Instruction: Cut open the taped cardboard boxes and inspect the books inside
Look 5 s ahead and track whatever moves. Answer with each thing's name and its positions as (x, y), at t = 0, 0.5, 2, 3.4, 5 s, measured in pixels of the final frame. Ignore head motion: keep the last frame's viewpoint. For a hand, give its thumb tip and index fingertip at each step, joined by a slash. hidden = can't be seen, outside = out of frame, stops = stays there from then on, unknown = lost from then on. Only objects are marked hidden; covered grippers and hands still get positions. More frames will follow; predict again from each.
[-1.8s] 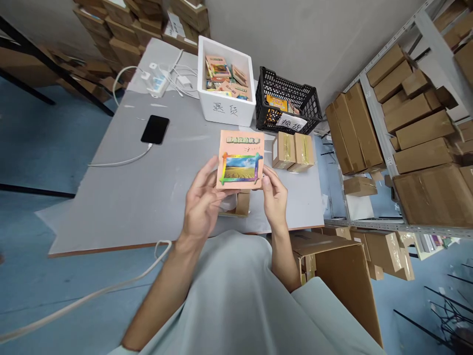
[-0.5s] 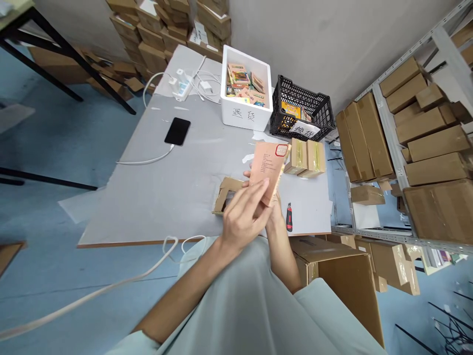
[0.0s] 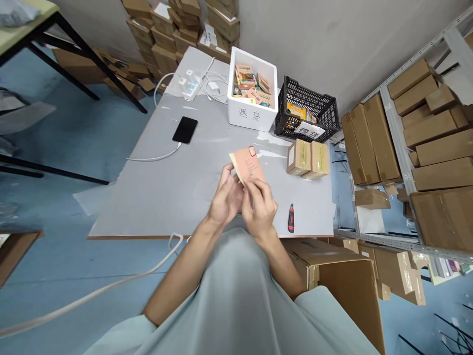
small peach-colored book: (248, 169) (239, 181) (250, 201) hidden hidden
open empty cardboard box: (234, 192) (234, 192) (234, 192) (233, 204) hidden
left hand: (233, 175)/(247, 162) (240, 187)/(241, 169) (242, 191)/(239, 191) (204, 199)/(212, 202) unknown
right hand: (243, 189)/(239, 179) (231, 199)/(240, 179) (256, 201)/(254, 198) (261, 197)/(254, 199) unknown

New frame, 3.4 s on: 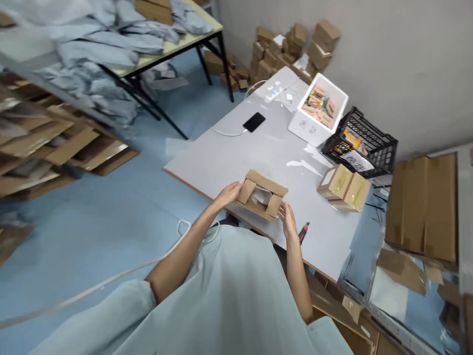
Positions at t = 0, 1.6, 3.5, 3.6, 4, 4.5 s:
open empty cardboard box: (262, 195) outside outside outside hidden hidden
left hand: (244, 180)/(247, 186) outside outside outside outside (89, 339)/(120, 314)
right hand: (287, 201)/(279, 200) outside outside outside outside outside/(138, 343)

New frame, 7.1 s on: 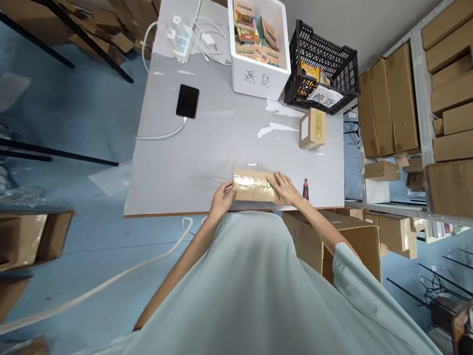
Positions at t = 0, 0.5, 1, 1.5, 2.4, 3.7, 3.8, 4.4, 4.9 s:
long taped cardboard box: (256, 187) (258, 182) (260, 178) (265, 175) (265, 173) (264, 176) (264, 174) (261, 174) (262, 170)
left hand: (236, 187)/(235, 181) (243, 203)/(234, 183) (246, 190)/(241, 185) (245, 186)/(242, 182) (235, 175)/(241, 176) (245, 196)/(247, 187) unknown
right hand: (274, 202)/(267, 177) (271, 202)/(282, 185) (280, 188)/(281, 182) (285, 182)/(280, 181) (291, 179)/(287, 173) (284, 188)/(281, 181) (286, 186)/(284, 178) stops

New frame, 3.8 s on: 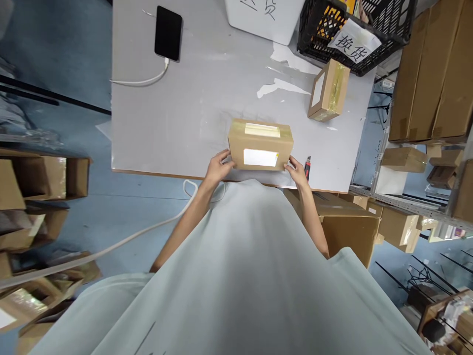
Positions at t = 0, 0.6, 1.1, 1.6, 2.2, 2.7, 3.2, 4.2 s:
long taped cardboard box: (260, 145) (256, 145) (256, 141) (257, 149) (267, 141) (282, 142) (270, 138) (248, 139)
right hand: (283, 163)/(283, 154) (281, 157)/(279, 152) (281, 160)/(280, 153) (285, 159)/(282, 154) (288, 153)/(289, 146) (305, 151)/(302, 150) (297, 156)/(297, 149) (267, 150)/(274, 139)

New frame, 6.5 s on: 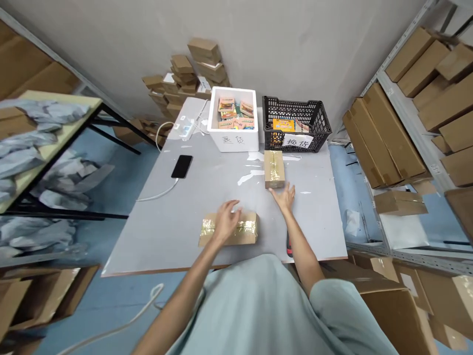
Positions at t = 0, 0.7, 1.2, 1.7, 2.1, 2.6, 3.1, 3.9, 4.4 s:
long taped cardboard box: (228, 229) (231, 229) (228, 231) (228, 229) (227, 228) (230, 228) (240, 229) (236, 232) (234, 231)
red and black utility knife: (289, 245) (269, 223) (219, 233) (220, 231) (216, 231) (264, 228) (279, 226) (277, 231) (259, 225)
left hand: (240, 208)/(241, 202) (227, 231)/(215, 207) (216, 243)/(220, 217) (219, 240)/(221, 215) (218, 238)/(219, 214) (217, 236)/(215, 214) (233, 220)/(221, 213) (225, 224)/(216, 213) (211, 227)/(215, 219)
right hand: (271, 191)/(288, 184) (272, 216)/(271, 217) (218, 234)/(225, 233) (218, 234)/(227, 231) (216, 232)/(225, 229) (258, 227)/(258, 228) (273, 227)/(268, 227) (277, 228)/(274, 231) (259, 225)/(260, 225)

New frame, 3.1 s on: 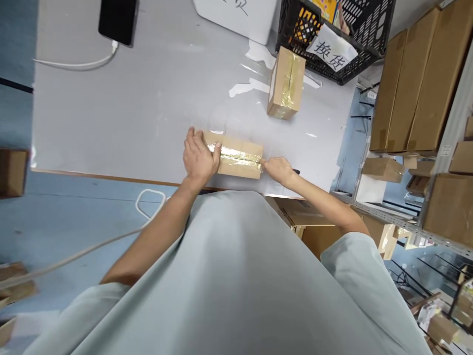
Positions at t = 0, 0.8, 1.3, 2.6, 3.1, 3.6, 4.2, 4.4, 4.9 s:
long taped cardboard box: (231, 156) (226, 158) (223, 156) (197, 155) (202, 156) (200, 157) (205, 154) stops
red and black utility knife: (279, 166) (272, 169) (250, 158) (136, 160) (144, 166) (144, 171) (230, 166) (229, 162) (227, 157)
left hand: (223, 143)/(204, 129) (211, 145)/(196, 127) (189, 142)/(193, 134) (179, 138)/(188, 134) (183, 139)/(192, 135) (182, 140)/(189, 136) (231, 158)/(240, 154) stops
right hand: (271, 164)/(263, 162) (274, 166)/(268, 168) (258, 159)/(256, 158) (178, 165)/(182, 161) (181, 173)/(190, 174) (179, 188)/(187, 184) (243, 166)/(243, 161) (240, 162)/(239, 159) (240, 166)/(242, 164)

